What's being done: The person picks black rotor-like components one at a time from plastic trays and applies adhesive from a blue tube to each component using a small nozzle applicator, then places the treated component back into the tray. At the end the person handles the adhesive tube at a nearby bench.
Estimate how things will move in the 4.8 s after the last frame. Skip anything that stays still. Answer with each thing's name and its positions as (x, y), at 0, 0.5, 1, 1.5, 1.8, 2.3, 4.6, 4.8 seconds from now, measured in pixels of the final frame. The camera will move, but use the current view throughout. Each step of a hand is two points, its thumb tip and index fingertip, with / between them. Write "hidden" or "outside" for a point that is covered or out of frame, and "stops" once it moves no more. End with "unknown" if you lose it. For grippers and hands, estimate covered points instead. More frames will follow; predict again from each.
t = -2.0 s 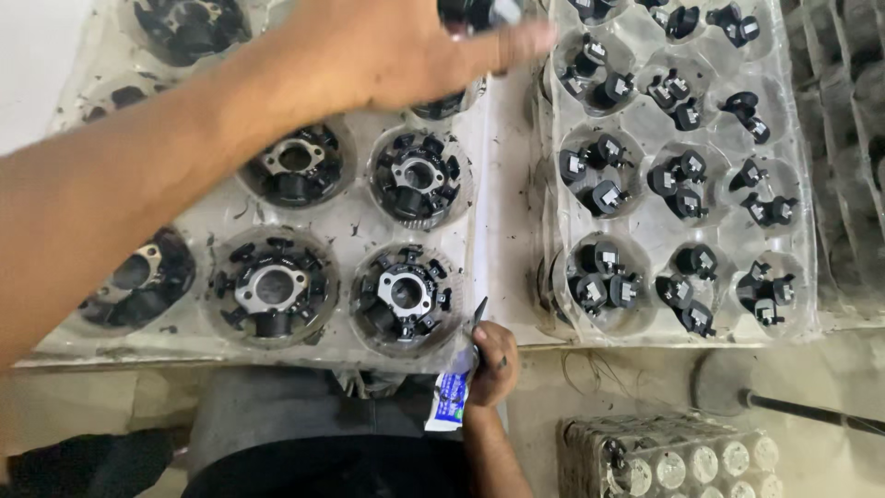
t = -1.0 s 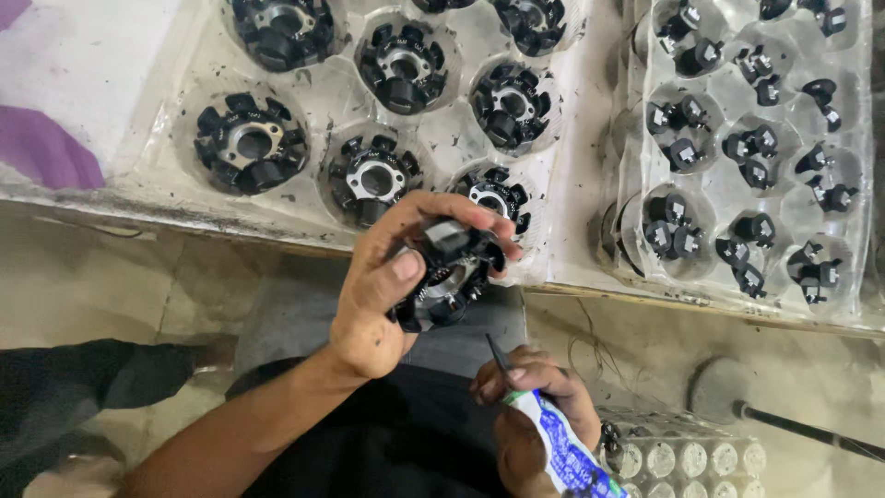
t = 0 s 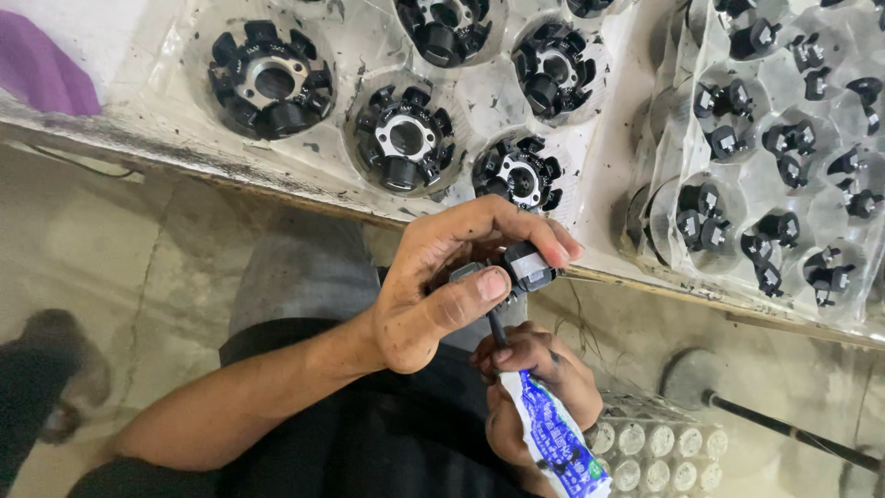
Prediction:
blue and white adhesive tube: (549, 429) (542, 432) (566, 432) (563, 439) (561, 445) (560, 447) (477, 320) (489, 312)
black rotor-like component with metal hub: (501, 275) (492, 272) (476, 279) (479, 291) (478, 293) (476, 299) hidden hidden
left hand: (492, 280)/(540, 265) (479, 271)/(530, 257) (437, 231)/(491, 221) (444, 236)/(496, 241) (446, 240)/(496, 246) (447, 247)/(495, 256) outside (576, 7)/outside
right hand: (506, 363)/(505, 353) (498, 364)/(500, 359) (531, 375)/(536, 357) (518, 395)/(526, 374) (521, 389)/(525, 377) (524, 409)/(520, 377) (496, 284)/(518, 282) (509, 273)/(530, 274)

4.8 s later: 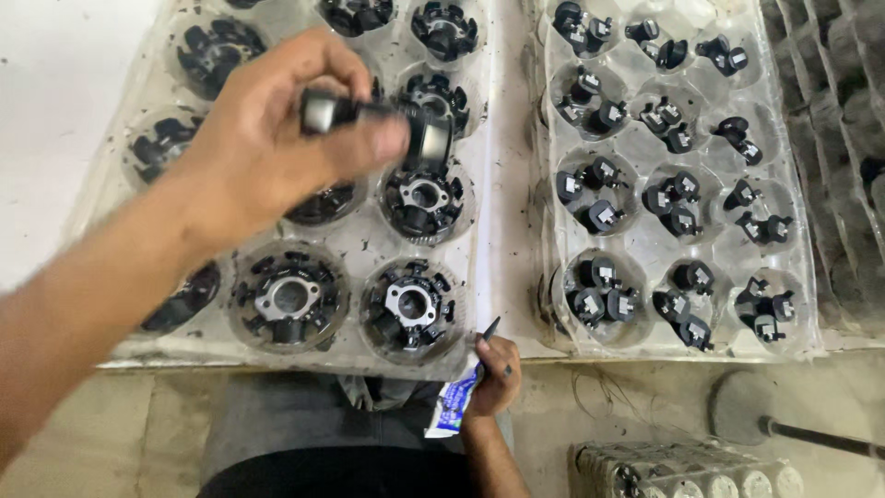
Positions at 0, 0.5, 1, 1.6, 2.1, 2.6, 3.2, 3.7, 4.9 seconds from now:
blue and white adhesive tube: (455, 398) outside outside outside outside outside outside outside (499, 401)
black rotor-like component with metal hub: (376, 127) (257, 450) outside (313, 492) (289, 492) (313, 470) (329, 462) (313, 466) outside
left hand: (382, 140)/(362, 109) (205, 438)/(304, 363) outside/(342, 477) (275, 484)/(363, 442) (264, 453)/(340, 422) (294, 407)/(347, 393) (310, 398)/(366, 393) (298, 391)/(352, 392) outside
right hand: (468, 351)/(488, 348) outside/(452, 467) outside outside outside outside outside outside/(451, 497) (491, 363)/(509, 354)

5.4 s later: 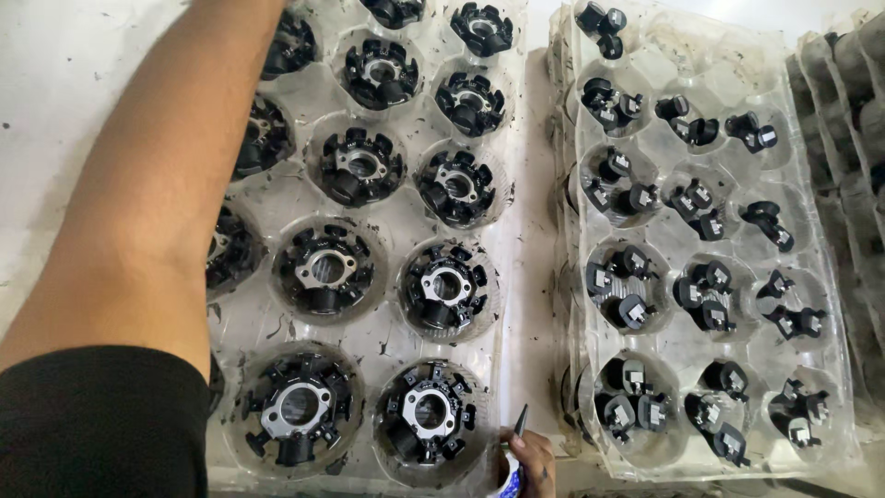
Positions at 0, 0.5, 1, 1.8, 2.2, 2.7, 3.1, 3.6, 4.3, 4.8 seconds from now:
blue and white adhesive tube: (512, 477) (501, 478) (533, 445) outside outside outside outside outside outside outside
black rotor-like component with metal hub: hidden hidden (239, 286) outside outside outside outside outside outside outside
right hand: (496, 446)/(519, 438) (503, 418)/(522, 415) (534, 398)/(546, 383) outside outside outside outside outside outside outside

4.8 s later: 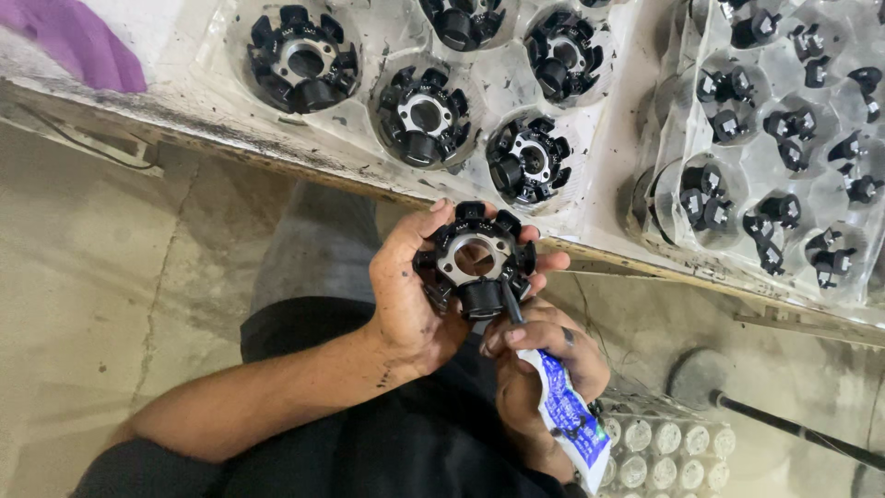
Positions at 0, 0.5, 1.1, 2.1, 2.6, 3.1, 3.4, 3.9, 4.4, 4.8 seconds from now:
blue and white adhesive tube: (566, 411) (561, 409) (637, 398) (545, 270) (546, 290) (560, 279) (576, 266) (619, 305) (616, 340) (610, 329)
black rotor-like component with metal hub: (474, 259) (470, 257) (432, 219) outside hidden hidden hidden hidden hidden hidden
clear plastic tray of rotor-like components: (456, 17) (456, 17) (456, 17) (456, 17) (456, 17) (456, 17) (456, 17) (456, 17) outside outside
left hand: (435, 199)/(497, 221) (433, 198)/(494, 223) (400, 156)/(464, 175) outside unknown
right hand: (528, 347)/(517, 333) (517, 337)/(508, 336) (601, 339)/(584, 314) (526, 267)/(543, 261) (517, 296)/(538, 288) (556, 262)/(574, 257) (582, 236)/(597, 230) (629, 270)/(631, 259) (610, 299)/(618, 288) (598, 282)/(605, 272)

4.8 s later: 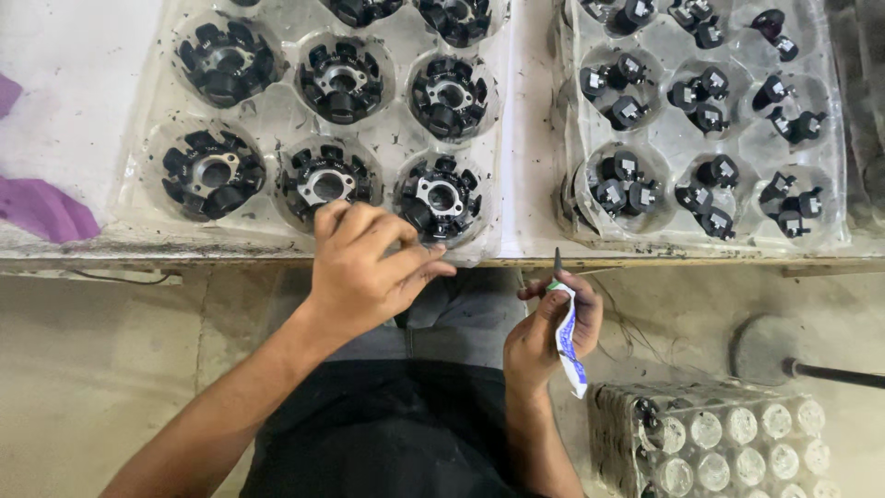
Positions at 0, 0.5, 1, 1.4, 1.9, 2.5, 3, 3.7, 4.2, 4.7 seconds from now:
blue and white adhesive tube: (568, 336) (531, 249) (557, 229) (502, 325) (325, 230) outside outside stops
clear plastic tray of rotor-like components: (353, 14) outside outside outside outside outside outside (362, 72) (361, 112) (355, 124)
left hand: (449, 268)/(432, 245) (147, 156)/(120, 116) (163, 183)/(183, 155) (258, 260)/(231, 223) (338, 292)/(343, 264) (9, 256)/outside (224, 339)/(194, 345) (302, 334)/(304, 317) (295, 411)/(305, 369) (211, 457)/(230, 404)
right hand: (558, 288)/(564, 277) (534, 225)/(526, 194) (552, 201)/(539, 170) (519, 267)/(530, 248) (399, 240)/(388, 215) (432, 109)/(430, 78) outside outside outside outside

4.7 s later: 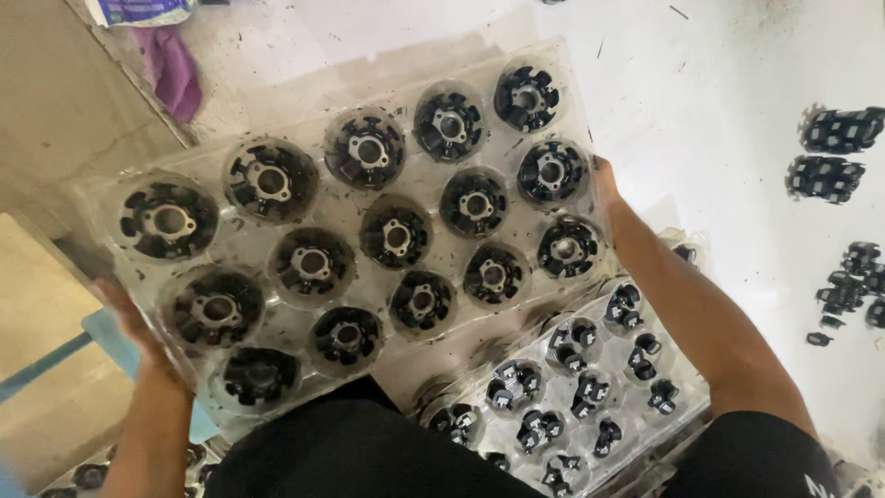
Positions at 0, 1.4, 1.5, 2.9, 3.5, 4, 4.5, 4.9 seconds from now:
black rotor-like component with metal hub: (567, 246) outside outside outside outside stops
black rotor-like component with metal hub: (552, 172) outside outside outside outside stops
black rotor-like component with metal hub: (527, 97) outside outside outside outside stops
clear plastic tray of rotor-like components: (397, 237) outside outside outside outside stops
right hand: (586, 154)/(556, 153) outside outside outside outside outside outside (479, 437)/(485, 433)

